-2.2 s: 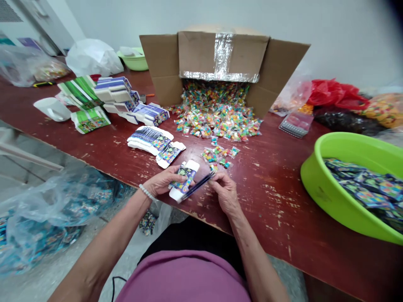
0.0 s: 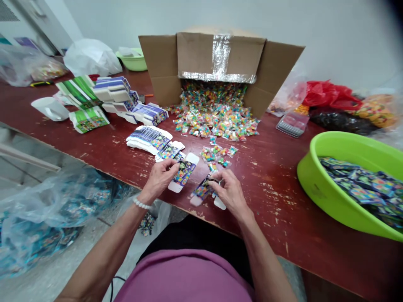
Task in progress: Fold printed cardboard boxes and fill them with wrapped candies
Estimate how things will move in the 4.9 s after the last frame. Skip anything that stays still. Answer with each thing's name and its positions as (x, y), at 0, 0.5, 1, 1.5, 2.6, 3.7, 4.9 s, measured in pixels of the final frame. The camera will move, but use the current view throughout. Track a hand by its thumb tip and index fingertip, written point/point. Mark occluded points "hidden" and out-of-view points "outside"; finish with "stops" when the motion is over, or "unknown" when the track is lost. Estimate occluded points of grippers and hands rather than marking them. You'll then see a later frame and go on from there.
purple printed candy box: (184, 172) (187, 171) (190, 193) (194, 194) (200, 198) (194, 205) (190, 205)
purple printed candy box: (203, 190) (212, 180) stops
left hand: (180, 166)/(179, 170) (183, 172)/(185, 174) (198, 209)/(201, 203) (199, 207)/(200, 210) (202, 201)/(200, 189) (195, 194)/(195, 188) (193, 186)/(203, 196)
right hand: (210, 181)/(212, 181) (208, 175)/(208, 175) (198, 190)/(199, 195) (196, 196)/(198, 193) (203, 192)/(201, 186) (202, 190)/(203, 192) (197, 189)/(199, 193)

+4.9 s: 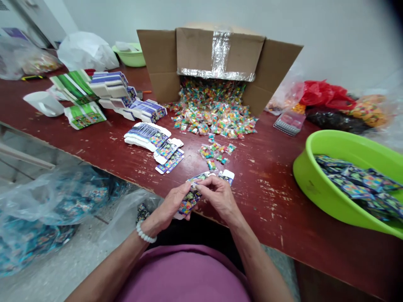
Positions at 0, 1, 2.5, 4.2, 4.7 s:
purple printed candy box: (189, 200) (189, 200) (188, 203) (179, 183) (177, 185)
left hand: (192, 182)/(202, 192) (192, 184)/(196, 191) (190, 183)/(195, 195) (165, 168)/(167, 161) (185, 192)/(184, 187)
right hand: (196, 185)/(199, 189) (198, 188)/(190, 183) (194, 183)/(193, 189) (185, 193)/(186, 190) (209, 166)/(211, 165)

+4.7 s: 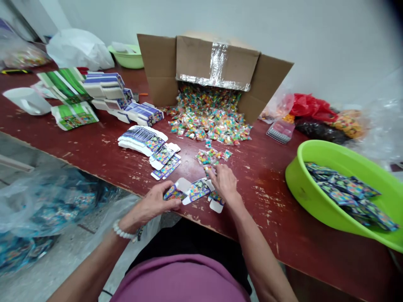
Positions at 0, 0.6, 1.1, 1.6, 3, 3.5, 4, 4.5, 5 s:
purple printed candy box: (175, 193) (188, 195) (186, 202) (186, 208) hidden hidden hidden hidden hidden
purple printed candy box: (198, 190) (198, 190) (198, 190) (198, 190) (194, 191) (194, 189) (193, 194) (187, 204) (188, 202)
colorful wrapped candy: (210, 170) (196, 187) hidden hidden hidden hidden hidden hidden hidden
left hand: (183, 200)/(182, 195) (196, 206)/(191, 192) (199, 199)/(198, 193) (189, 183)/(199, 188) (117, 208)/(114, 201) (195, 195)/(189, 184) (197, 193)/(185, 191) (197, 216)/(200, 209) (201, 205)/(197, 202)
right hand: (206, 172)/(209, 171) (196, 191)/(188, 187) (194, 188)/(194, 189) (193, 190)/(193, 193) (198, 196)/(204, 181) (199, 193)/(203, 183) (195, 193)/(198, 182) (195, 198)/(196, 200) (193, 193)/(194, 191)

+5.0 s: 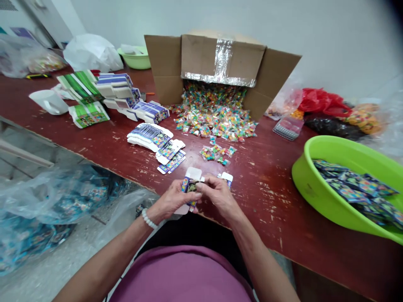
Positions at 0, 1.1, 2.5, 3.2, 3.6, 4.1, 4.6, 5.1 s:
purple printed candy box: (191, 191) (192, 199) (186, 189) (189, 186) (196, 201) (189, 199) (184, 203) (183, 201)
colorful wrapped candy: hidden (224, 160) (225, 160) (203, 187) hidden hidden hidden hidden
left hand: (203, 196)/(200, 194) (196, 187)/(188, 177) (194, 188)/(190, 181) (186, 181)/(176, 175) (202, 201)/(205, 190) (189, 180)/(199, 186) (186, 177)/(199, 189) (190, 180)/(196, 185)
right hand: (196, 184)/(197, 184) (198, 183)/(198, 184) (225, 158)/(227, 159) (206, 185)/(202, 186) (203, 177)/(203, 172) (199, 182)/(199, 176) (195, 188)/(191, 190) (189, 188)/(189, 186)

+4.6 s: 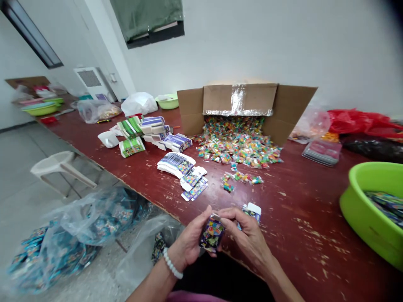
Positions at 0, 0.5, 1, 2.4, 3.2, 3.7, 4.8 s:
purple printed candy box: (251, 216) (251, 216) (251, 216) (245, 231) (230, 243) (222, 249) (204, 278)
left hand: (211, 205)/(225, 220) (215, 209)/(221, 215) (210, 205)/(217, 219) (221, 232)/(224, 218) (233, 237)/(231, 237) (230, 276)/(229, 263) (207, 272)/(206, 248)
right hand: (221, 218)/(217, 220) (215, 218)/(214, 215) (212, 218)/(207, 217) (241, 224)/(247, 217) (234, 229)/(239, 234) (223, 264)/(232, 254) (212, 259)/(213, 247)

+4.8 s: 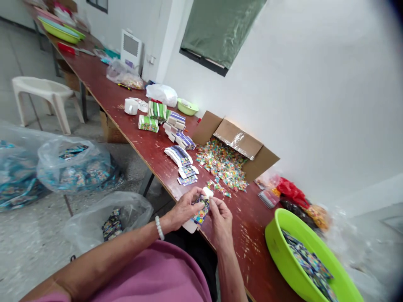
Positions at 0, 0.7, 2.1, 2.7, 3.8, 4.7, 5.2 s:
purple printed candy box: (200, 211) (202, 211) (195, 194) (200, 195) (200, 204) (197, 205) (196, 205)
colorful wrapped candy: hidden (215, 186) (209, 186) (208, 196) hidden hidden hidden
left hand: (206, 205)/(206, 197) (208, 195)/(208, 211) (201, 193)/(196, 188) (200, 190)/(195, 184) (206, 196)/(207, 202) (202, 191)/(207, 205) (200, 190)/(203, 206)
right hand: (210, 201)/(208, 200) (213, 202)/(208, 206) (209, 190)/(211, 191) (211, 200)/(208, 201) (212, 197)/(209, 197) (205, 199)/(201, 200) (203, 195)/(200, 199)

